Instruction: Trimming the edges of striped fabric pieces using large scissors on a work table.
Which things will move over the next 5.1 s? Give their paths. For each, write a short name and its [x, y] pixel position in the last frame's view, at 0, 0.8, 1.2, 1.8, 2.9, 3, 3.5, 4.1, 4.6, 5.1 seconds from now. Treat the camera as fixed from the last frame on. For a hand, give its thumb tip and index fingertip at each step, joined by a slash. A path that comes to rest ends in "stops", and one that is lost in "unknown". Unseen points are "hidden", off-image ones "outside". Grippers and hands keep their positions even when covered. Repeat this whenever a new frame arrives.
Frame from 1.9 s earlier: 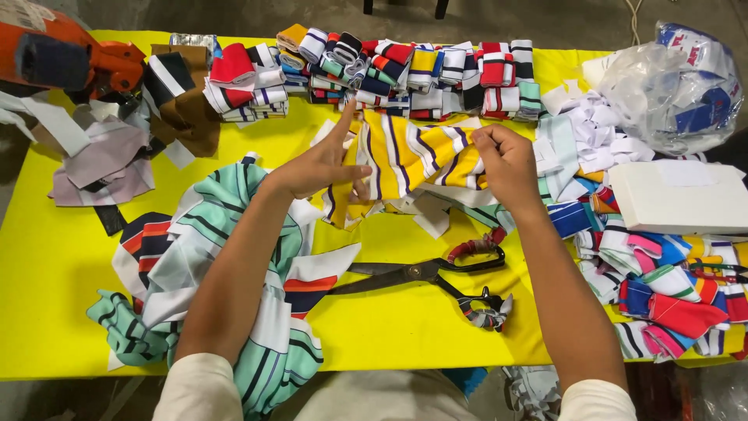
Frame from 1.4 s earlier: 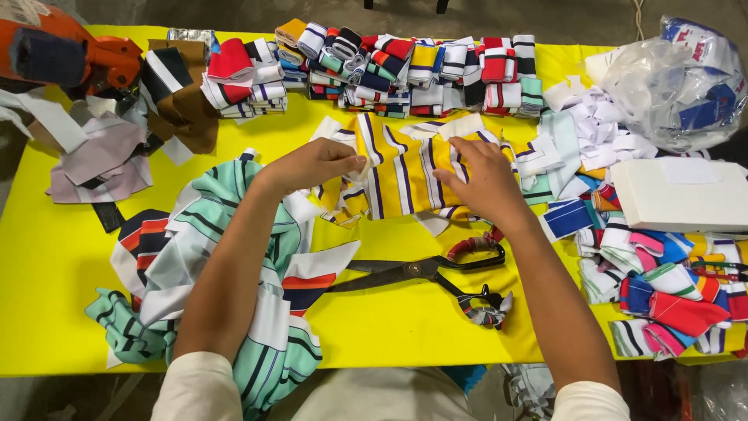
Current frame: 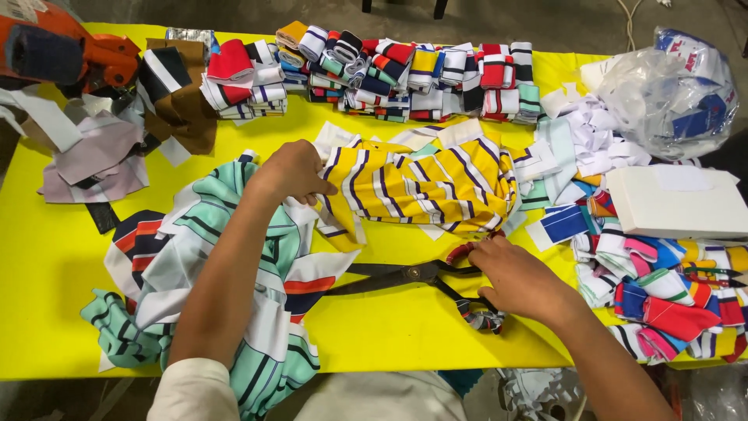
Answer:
yellow striped fabric: [415, 185] [421, 185] [404, 164] [395, 148] [410, 166] [413, 167] [414, 161] [417, 155] stops
large black scissors with cloth-wrapped handles: [418, 274] [425, 269] [460, 232] [428, 243] [404, 201] [399, 203] [395, 206] [405, 198] stops
left hand: [334, 188]/[323, 180] [359, 149]/[361, 158] [364, 109]/[360, 89] [359, 126]/[353, 61] [367, 78]/[363, 104] [366, 69]/[348, 110] [378, 87]/[364, 72] [392, 115]/[364, 70] [394, 154]/[371, 80] [381, 122]/[368, 89]
right hand: [481, 291]/[470, 262] [481, 289]/[462, 272] [490, 284]/[476, 293] [463, 322]/[423, 280] [413, 239]/[398, 236] [414, 228]/[394, 235] [405, 239]/[394, 248] [421, 221]/[403, 233] [405, 242]/[389, 243] [409, 246]/[401, 242]

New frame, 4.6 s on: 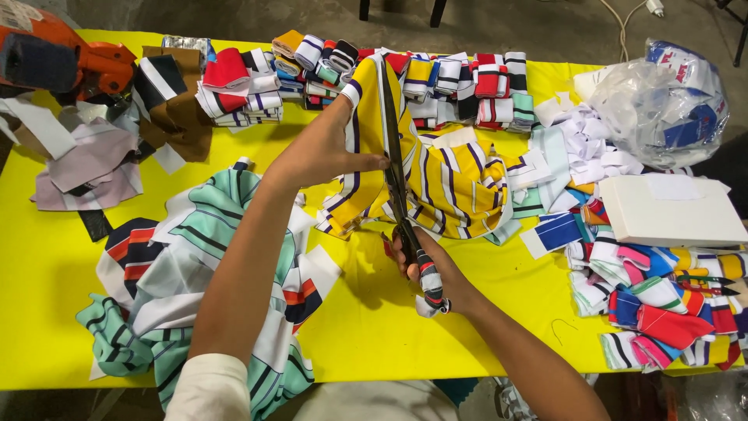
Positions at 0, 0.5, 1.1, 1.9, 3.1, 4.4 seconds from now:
yellow striped fabric: [411, 170] [413, 170] [412, 166] [413, 162] [396, 146] [398, 148]
left hand: [387, 165]/[364, 92] [374, 133]/[361, 100] [378, 140]/[355, 93] [384, 136]/[365, 77] [363, 134]/[350, 72] [368, 145]/[355, 72]
right hand: [399, 252]/[383, 252] [403, 255]/[396, 252] [411, 231]/[397, 248] [414, 229]/[398, 245] [404, 251]/[395, 235] [397, 258]/[403, 260]

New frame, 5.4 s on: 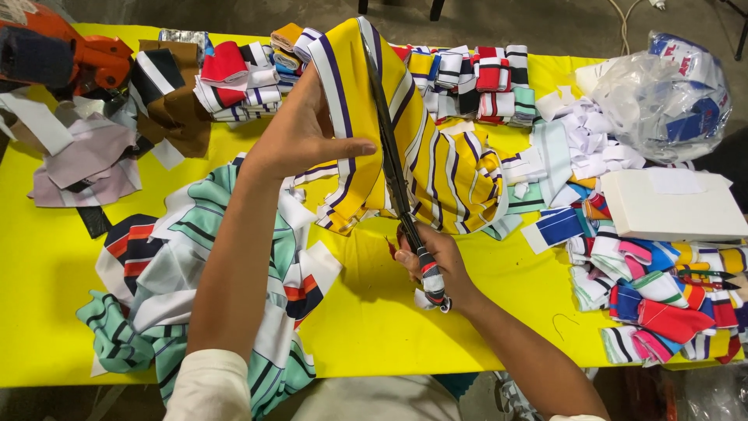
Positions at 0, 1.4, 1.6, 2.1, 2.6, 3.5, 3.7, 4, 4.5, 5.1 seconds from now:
yellow striped fabric: [403, 143] [397, 146] [390, 145] [401, 172] [393, 172] [407, 165] [403, 174] [402, 175] [404, 177] [412, 165]
large black scissors with cloth-wrapped handles: [401, 202] [405, 217] [424, 238] [401, 278] stops
left hand: [369, 142]/[355, 67] [362, 144]/[352, 65] [346, 145]/[342, 58] [346, 110]/[309, 115] [329, 111]/[321, 100] [328, 105]/[318, 94] [344, 115]/[335, 97] [335, 115]/[328, 99] [327, 118]/[325, 108] [351, 101]/[362, 87]
right hand: [397, 252]/[409, 257] [414, 270]/[401, 262] [440, 302]/[439, 286] [453, 315]/[438, 274] [448, 174]/[443, 169] [489, 173]/[493, 163] [466, 187]/[480, 161] [462, 195]/[471, 165] [457, 199]/[471, 167] [501, 216]/[481, 188]

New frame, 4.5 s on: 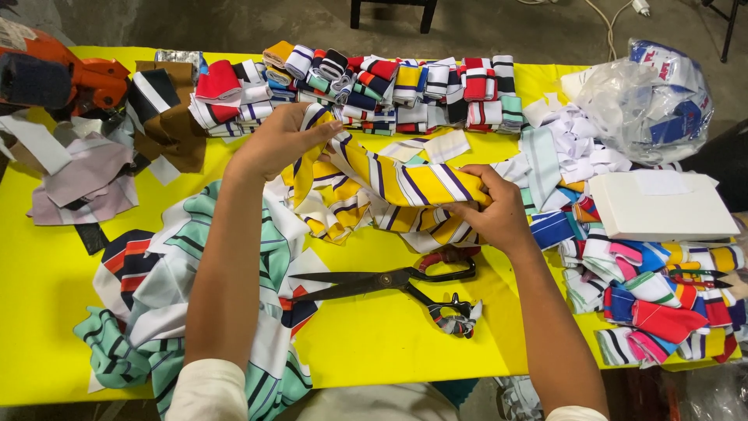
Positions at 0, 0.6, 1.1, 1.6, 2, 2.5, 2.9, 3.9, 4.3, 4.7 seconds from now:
yellow striped fabric: [395, 185] [401, 174] [411, 220] [381, 142] [389, 174] [395, 171] [394, 170] [398, 165] [403, 167] [404, 167]
large black scissors with cloth-wrapped handles: [390, 280] [390, 280] [390, 280] [390, 280] [390, 280] [393, 277] [395, 271] [401, 216] [404, 224] [404, 226]
left hand: [319, 130]/[317, 120] [340, 114]/[351, 99] [363, 164]/[353, 159] [316, 107]/[309, 114] [321, 151]/[300, 160] [315, 153]/[305, 164] [316, 137]/[315, 129] [321, 123]/[319, 118] [325, 152]/[338, 148] [343, 158]/[320, 153]
right hand: [448, 205]/[460, 173] [489, 221]/[469, 194] [462, 238]/[459, 222] [458, 168]/[466, 136] [449, 317]/[430, 283] [452, 307]/[429, 265] [455, 289]/[431, 264] [411, 266]/[392, 260] [405, 252]/[391, 252] [414, 241]/[393, 248]

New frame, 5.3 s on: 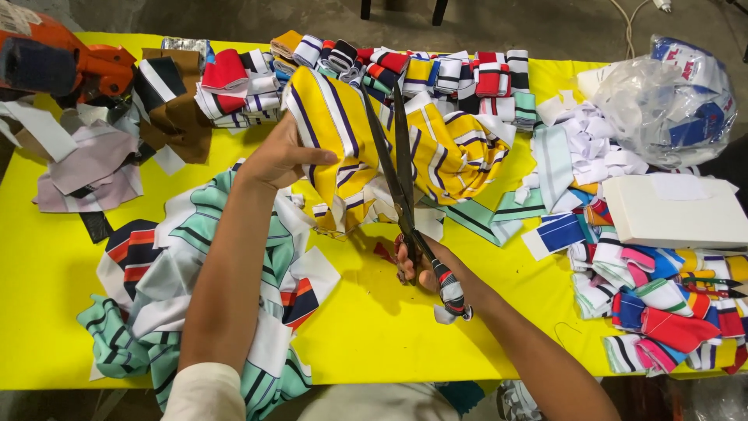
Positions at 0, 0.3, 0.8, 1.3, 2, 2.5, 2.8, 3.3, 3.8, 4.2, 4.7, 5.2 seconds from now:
yellow striped fabric: [392, 146] [371, 129] [370, 133] [399, 140] [402, 156] [400, 155] [398, 145] [386, 141] [388, 140] stops
large black scissors with cloth-wrapped handles: [408, 225] [395, 230] [392, 235] [403, 226] [406, 216] [391, 223] [395, 217] [396, 208] [390, 210] [390, 211] [393, 213] [396, 213]
left hand: [333, 164]/[329, 101] [317, 121]/[260, 37] [335, 132]/[265, 32] [377, 153]/[312, 37] [340, 111]/[357, 128] [334, 106]/[347, 122] [337, 90]/[357, 103] [341, 84]/[364, 90] [334, 97]/[350, 78] [332, 98]/[351, 78] [322, 91]/[357, 90] [319, 94]/[356, 90]
right hand: [419, 234]/[399, 239] [403, 241]/[395, 256] [403, 285]/[388, 266] [418, 238]/[401, 252] [410, 249]/[402, 251] [392, 282]/[393, 265] [385, 284]/[388, 252] [391, 234]/[389, 232] [396, 266]/[385, 250] [390, 263]/[392, 263] stops

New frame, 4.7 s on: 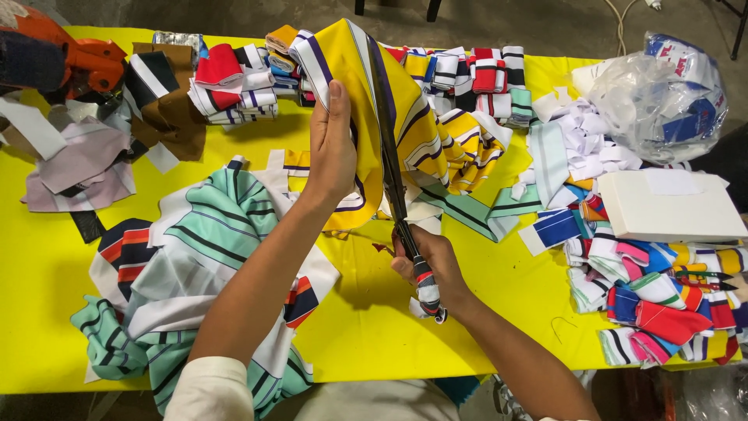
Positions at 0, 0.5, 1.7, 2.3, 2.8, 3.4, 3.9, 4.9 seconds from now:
yellow striped fabric: [395, 129] [395, 128] [408, 140] [412, 142] [414, 142] [387, 149] [384, 169] [413, 194]
large black scissors with cloth-wrapped handles: [397, 208] [400, 208] [407, 210] [406, 212] [405, 215] [414, 275] [399, 270] [399, 270]
left hand: [331, 83]/[365, 83] [328, 87]/[363, 83] [353, 95]/[389, 105] [352, 100]/[387, 109] [359, 98]/[392, 110] [303, 54]/[318, 57] [332, 80]/[330, 81] [324, 130]/[332, 140]
right hand: [391, 259]/[394, 259] [393, 256]/[397, 261] [401, 254]/[403, 260] [398, 254]/[401, 266] [395, 258]/[399, 277] [460, 325]/[453, 281] [426, 197]/[433, 158] [521, 174]/[502, 162]

